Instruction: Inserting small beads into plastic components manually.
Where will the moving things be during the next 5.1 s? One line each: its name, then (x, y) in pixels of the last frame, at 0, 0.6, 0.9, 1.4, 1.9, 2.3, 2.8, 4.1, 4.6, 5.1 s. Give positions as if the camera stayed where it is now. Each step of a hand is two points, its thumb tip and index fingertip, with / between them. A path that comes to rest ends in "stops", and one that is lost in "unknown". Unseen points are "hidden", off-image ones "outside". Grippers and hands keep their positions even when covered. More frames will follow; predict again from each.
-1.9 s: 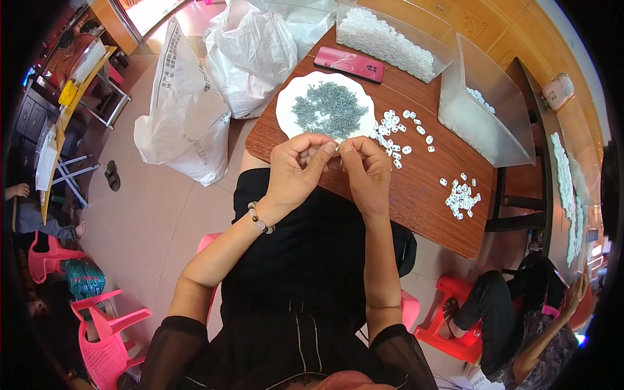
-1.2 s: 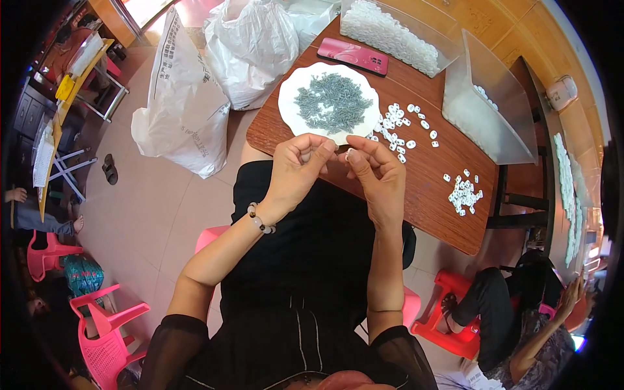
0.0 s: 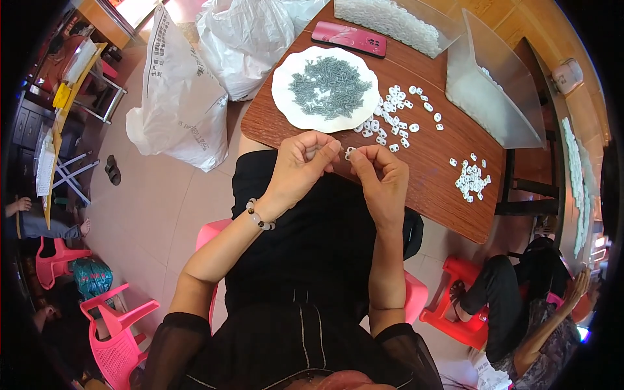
small white plastic cord-lock insert: (350, 153) (349, 153) (348, 154) (348, 155) (346, 156) (350, 154) (347, 156) (362, 150) (446, 122) (455, 103)
tiny metal spring: hidden hidden hidden hidden (343, 156) (344, 152) (342, 156) (355, 148) (438, 115) (447, 98)
left hand: (338, 144)/(340, 150) (341, 147)/(341, 153) (340, 149)/(340, 154) (341, 152)/(339, 156) (342, 152)/(341, 157) (334, 140)/(340, 151) (339, 149)/(342, 154) (338, 146)/(344, 153) (378, 142)/(383, 135) (413, 130)/(409, 124)

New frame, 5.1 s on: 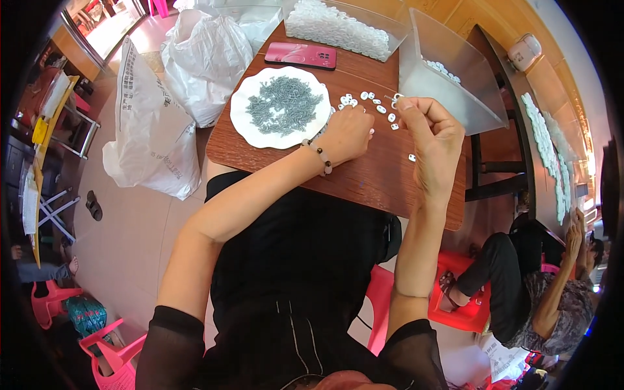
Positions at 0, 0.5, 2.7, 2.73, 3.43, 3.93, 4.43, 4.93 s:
small white plastic cord-lock insert: (397, 100) (378, 140) (321, 171) (323, 172) (328, 170) (330, 180) (327, 181) (326, 185)
white oval plastic cord-lock shell: hidden (348, 137) (316, 170) (318, 173) (319, 171) (325, 179) stops
tiny metal spring: (388, 97) (370, 139) hidden hidden hidden hidden hidden hidden
left hand: (369, 134)/(365, 128) (343, 135)/(347, 140) (311, 174)/(316, 177) (314, 175)/(319, 179) (317, 176)/(321, 179) (319, 176)/(325, 183) (313, 175)/(319, 187) (315, 179)/(321, 188)
right hand: (406, 102)/(401, 106) (386, 141)/(381, 146) (323, 173)/(325, 177) (326, 174)/(329, 178) (330, 177)/(332, 176) (327, 188)/(317, 164) (323, 190)/(315, 168) (319, 195)/(311, 168)

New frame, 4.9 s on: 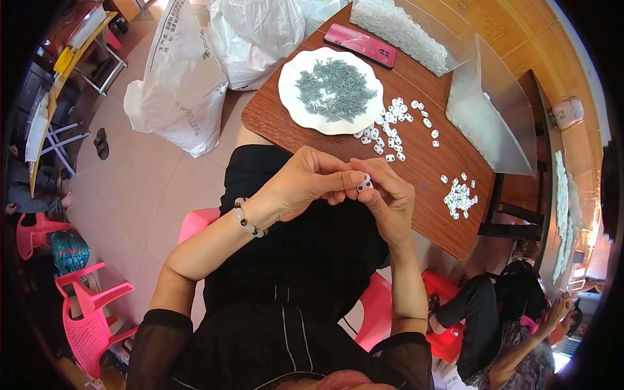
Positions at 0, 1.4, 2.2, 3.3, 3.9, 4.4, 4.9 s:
white oval plastic cord-lock shell: (364, 181) (366, 181) (377, 165) (379, 163) (386, 149) (509, 90) hidden
left hand: (359, 176)/(360, 186) (358, 179)/(363, 192) (369, 160)/(375, 171) (374, 161)/(377, 169) (381, 143)/(383, 149) (511, 91)/(500, 85) (458, 124)/(450, 123)
right hand: (358, 194)/(355, 163) (368, 189)/(347, 168) (399, 165)/(368, 142) (389, 167)/(365, 143) (407, 160)/(379, 136) (389, 159)/(362, 151) (407, 153)/(387, 146)

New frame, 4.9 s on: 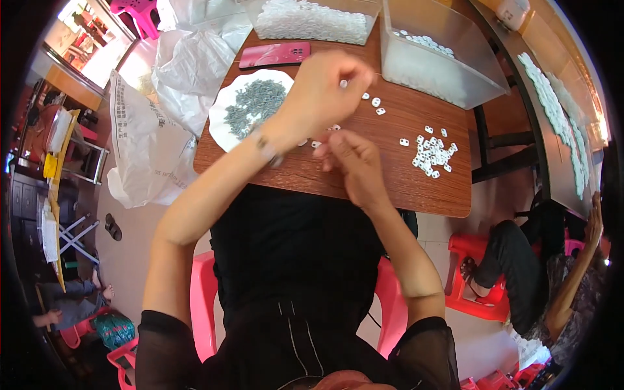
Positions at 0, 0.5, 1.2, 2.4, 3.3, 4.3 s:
small white plastic cord-lock insert: (332, 146) (332, 146) (332, 146) hidden (321, 154) (309, 168)
left hand: (369, 82)/(365, 85) (292, 184)/(298, 183) (292, 179)/(297, 175) (264, 127)/(259, 125) (255, 117)/(257, 123) (294, 168)/(296, 172)
right hand: (335, 137)/(318, 139) (345, 142)/(341, 134) (339, 147)/(342, 143) (323, 157)/(324, 150) (322, 157)/(323, 150) (311, 168)/(311, 169)

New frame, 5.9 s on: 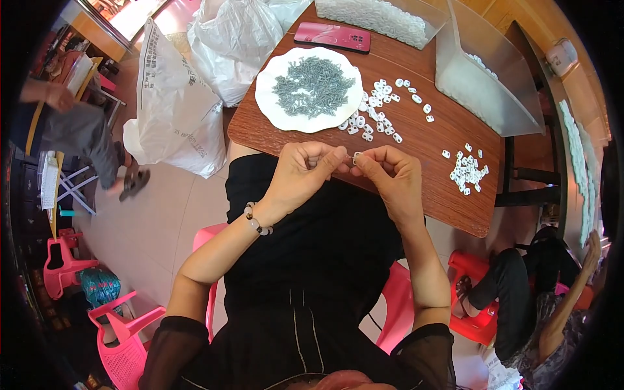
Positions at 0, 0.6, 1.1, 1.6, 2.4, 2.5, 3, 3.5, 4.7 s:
small white plastic cord-lock insert: (357, 158) (354, 160) (361, 153) (401, 136) (413, 136) (416, 134) (428, 135) (412, 136) (387, 147)
tiny metal spring: (350, 157) (351, 159) (354, 150) (395, 132) (407, 131) (410, 128) (422, 128) (405, 130) (381, 143)
left hand: (344, 154)/(347, 163) (347, 162)/(351, 161) (335, 146)/(343, 154) (348, 135)/(348, 127) (383, 94)/(382, 90) (376, 89)/(380, 84) (393, 81)/(394, 75) (398, 91)/(395, 84) (353, 152)/(362, 149)
right hand: (361, 158)/(358, 158) (359, 160)/(356, 163) (366, 154)/(362, 155) (406, 139)/(401, 139) (419, 139)/(413, 138) (422, 135)/(417, 136) (434, 135)/(426, 136) (416, 137)/(411, 137) (393, 147)/(388, 150)

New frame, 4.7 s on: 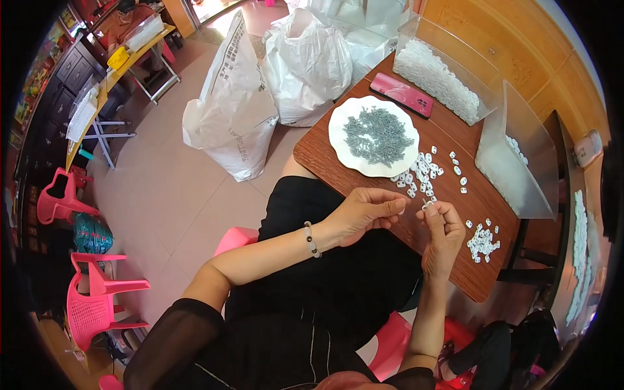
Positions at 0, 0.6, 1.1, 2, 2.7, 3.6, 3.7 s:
small white plastic cord-lock insert: (428, 206) (420, 207) (416, 208) (394, 217) stops
white oval plastic cord-lock shell: (402, 209) (394, 209) (387, 207) (382, 208) stops
tiny metal spring: (424, 201) (416, 203) (412, 203) (390, 214) stops
left hand: (400, 202)/(406, 201) (392, 203)/(397, 210) (383, 204)/(391, 207) (377, 202)/(382, 206) stops
right hand: (433, 207)/(428, 208) (425, 208)/(421, 209) (421, 209)/(416, 212) (398, 216)/(397, 219) (395, 218)/(394, 221) stops

